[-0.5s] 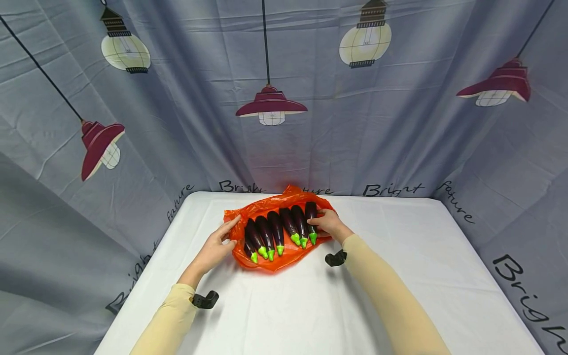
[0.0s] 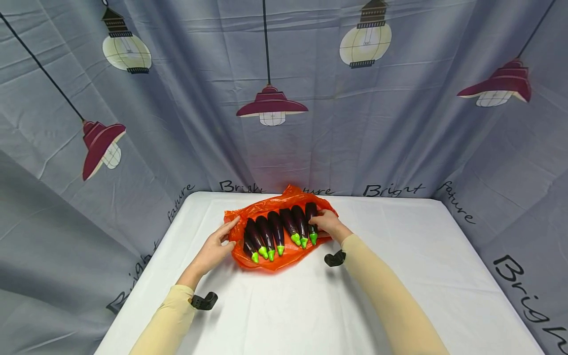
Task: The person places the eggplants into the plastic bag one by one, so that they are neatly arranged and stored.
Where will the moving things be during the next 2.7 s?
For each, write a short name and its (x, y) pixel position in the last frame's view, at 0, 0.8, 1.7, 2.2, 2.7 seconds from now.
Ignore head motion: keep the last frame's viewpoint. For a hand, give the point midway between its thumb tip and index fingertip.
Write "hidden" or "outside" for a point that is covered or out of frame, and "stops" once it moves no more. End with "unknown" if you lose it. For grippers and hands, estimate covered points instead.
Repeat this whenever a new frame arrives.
right hand: (318, 219) (317, 219) (320, 219) (328, 219) (344, 223)

